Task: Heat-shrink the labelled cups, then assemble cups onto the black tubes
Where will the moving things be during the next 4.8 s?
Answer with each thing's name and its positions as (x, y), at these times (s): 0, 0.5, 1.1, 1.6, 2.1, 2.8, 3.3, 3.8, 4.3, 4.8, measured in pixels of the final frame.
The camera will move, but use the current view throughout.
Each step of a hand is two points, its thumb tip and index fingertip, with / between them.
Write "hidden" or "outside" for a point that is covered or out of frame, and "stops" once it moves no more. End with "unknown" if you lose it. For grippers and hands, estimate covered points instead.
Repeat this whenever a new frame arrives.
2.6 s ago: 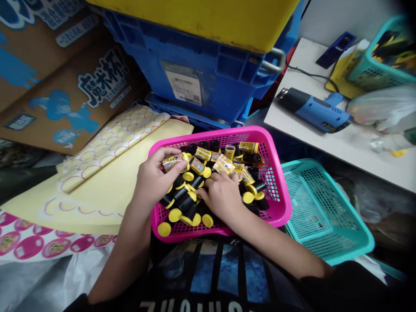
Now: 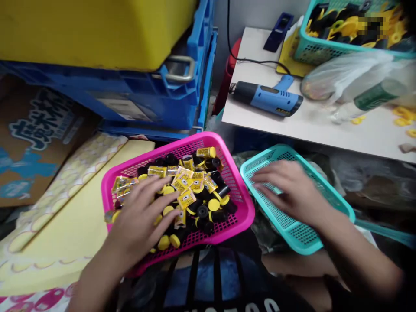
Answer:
black tube with yellow cap: hidden hidden (217, 191) (207, 185) (198, 182) (180, 196) (173, 208) hidden hidden hidden
yellow printed label sleeve: hidden (179, 180) (184, 179) (185, 189) (175, 190) (169, 201) (169, 209) hidden hidden hidden
yellow printed label sleeve: hidden hidden hidden hidden hidden hidden hidden hidden (184, 180) (174, 183)
left hand: (173, 208)/(178, 195) (180, 200)/(185, 197) (186, 187)/(177, 185) (169, 195)/(158, 175) (166, 189)/(168, 186) (173, 202)/(174, 191) (183, 213)/(178, 197) (158, 199)/(158, 188) (156, 198)/(160, 190) (150, 199)/(154, 191)
right hand: (264, 184)/(258, 182) (221, 202)/(215, 191) (215, 178)/(208, 177) (189, 189)/(198, 193) (200, 180)/(189, 173) (182, 204)/(193, 182) (179, 205)/(173, 192) (197, 176)/(199, 173) (188, 171)/(193, 174) (185, 180)/(186, 181)

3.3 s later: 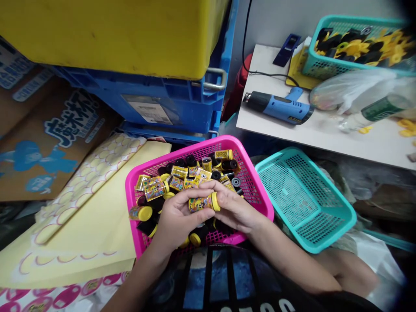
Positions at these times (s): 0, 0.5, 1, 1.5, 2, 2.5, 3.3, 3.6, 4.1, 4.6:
yellow printed label sleeve: hidden hidden (203, 180) (199, 181) (200, 186) (179, 185) (183, 189) (191, 194) (195, 196) (192, 203)
black tube with yellow cap: hidden hidden hidden hidden hidden hidden (213, 182) (214, 184) (214, 186) (199, 202)
left hand: (213, 209)/(209, 193) (184, 196)/(183, 186) (184, 194)/(187, 187) (182, 194)/(184, 187) (199, 195)/(190, 179) (176, 188)/(174, 184) (176, 189)/(176, 185) (185, 195)/(187, 191) (187, 195)/(190, 189) (202, 207)/(200, 191)
right hand: (215, 198)/(199, 189) (220, 175)/(221, 173) (207, 172)/(211, 175) (210, 179)/(210, 179) (206, 185)/(206, 188) (192, 160)/(203, 161) (219, 173)/(206, 174) (208, 193)/(206, 167) (218, 195)/(212, 179) (208, 218)/(203, 194)

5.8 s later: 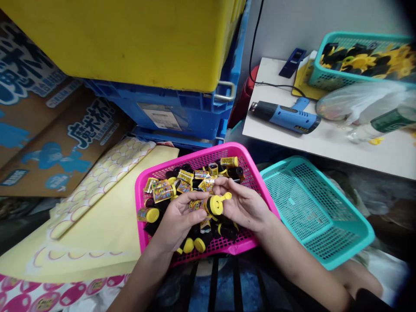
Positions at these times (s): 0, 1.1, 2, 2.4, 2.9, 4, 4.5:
yellow printed label sleeve: (198, 205) (201, 219) hidden hidden hidden hidden hidden
black tube with yellow cap: (208, 205) (206, 219) hidden hidden hidden hidden hidden
black tube with yellow cap: hidden hidden hidden hidden (248, 187) (242, 191) (225, 195)
left hand: (208, 212)/(206, 197) (218, 226)/(216, 211) (211, 206)/(217, 203) (210, 184)/(209, 181) (219, 198)/(205, 190) (203, 196)/(202, 196) (206, 196)/(208, 194)
right hand: (230, 182)/(216, 187) (217, 219)/(204, 199) (226, 227)/(226, 212) (221, 228)/(221, 213) (255, 188)/(245, 175) (244, 177)/(235, 185) (227, 195)/(226, 187)

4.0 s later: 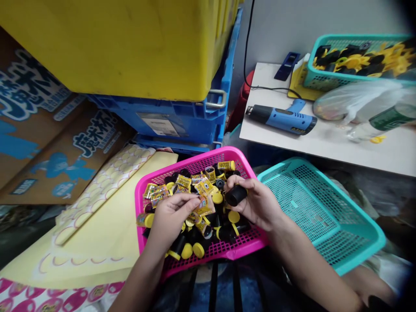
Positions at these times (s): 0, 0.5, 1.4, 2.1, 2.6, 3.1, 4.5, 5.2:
black tube with yellow cap: (236, 195) (220, 199) (207, 213) hidden hidden hidden hidden hidden
yellow printed label sleeve: (205, 205) (206, 207) (201, 214) hidden hidden hidden hidden hidden
black tube with yellow cap: hidden hidden hidden hidden (233, 200) (245, 197) (233, 193) (229, 191)
yellow printed label sleeve: hidden hidden hidden hidden hidden hidden (210, 190) (200, 194)
left hand: (198, 201)/(198, 201) (201, 200)/(204, 198) (217, 220)/(211, 206) (198, 194)/(200, 186) (190, 170)/(180, 169) (207, 179)/(205, 174) (197, 191)/(194, 182) (195, 190)/(193, 186)
right hand: (236, 181)/(230, 189) (220, 199)/(221, 191) (214, 205)/(202, 202) (228, 222)/(230, 208) (236, 207)/(234, 195) (252, 190)/(242, 190) (214, 190)/(221, 198) (208, 186)/(210, 202)

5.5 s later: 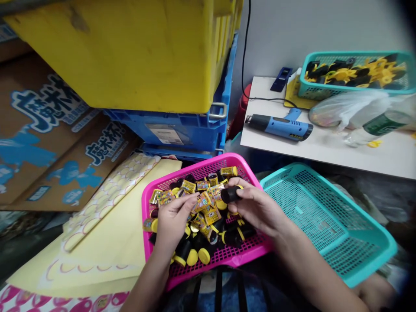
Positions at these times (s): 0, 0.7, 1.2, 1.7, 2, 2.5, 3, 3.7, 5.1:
black tube with yellow cap: (231, 193) (216, 202) (210, 215) (206, 234) (198, 230) hidden hidden hidden hidden
yellow printed label sleeve: (201, 203) (205, 207) (205, 215) (202, 236) (196, 230) hidden hidden hidden hidden
yellow printed label sleeve: hidden hidden hidden hidden (217, 192) (210, 197) (204, 201) (205, 203) (199, 218)
black tube with yellow cap: hidden hidden hidden hidden hidden hidden (228, 200) (226, 194) (204, 216)
left hand: (195, 198)/(196, 196) (207, 205)/(206, 197) (216, 220)/(212, 207) (216, 246)/(212, 231) (203, 233)/(204, 225) (213, 202)/(209, 186) (205, 196)/(198, 187) (200, 201)/(201, 198) (212, 225)/(209, 209)
right hand: (235, 192)/(229, 186) (215, 211)/(216, 196) (221, 205)/(204, 203) (215, 233)/(203, 221) (216, 183)/(222, 184) (213, 199)/(215, 198) (223, 210)/(221, 208) (234, 196)/(230, 186) (209, 210)/(202, 206)

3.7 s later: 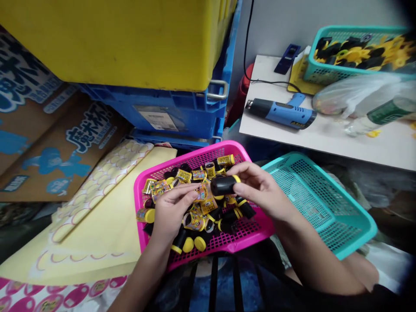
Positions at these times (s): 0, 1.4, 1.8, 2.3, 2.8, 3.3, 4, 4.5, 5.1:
yellow printed label sleeve: (202, 192) (195, 209) (183, 213) hidden hidden hidden hidden hidden hidden
black tube with yellow cap: (225, 185) (201, 207) (187, 212) hidden hidden hidden hidden hidden hidden
yellow printed label sleeve: hidden hidden hidden hidden (207, 188) (207, 188) (196, 191) (205, 194) (201, 208)
black tube with yellow cap: hidden hidden hidden hidden hidden hidden (228, 180) (217, 189) (206, 207)
left hand: (197, 191)/(198, 188) (209, 215)/(206, 199) (193, 215)/(192, 201) (182, 195)/(183, 186) (198, 182)/(193, 171) (200, 186)/(199, 180) (186, 192)/(189, 187) (197, 195)/(198, 186) (214, 211)/(213, 196)
right hand: (234, 187)/(230, 176) (206, 201)/(199, 196) (202, 201)/(198, 193) (209, 187)/(212, 187) (207, 185)/(213, 190) (214, 178)/(210, 168) (234, 182)/(228, 168) (220, 193)/(219, 180) (214, 197)/(199, 192)

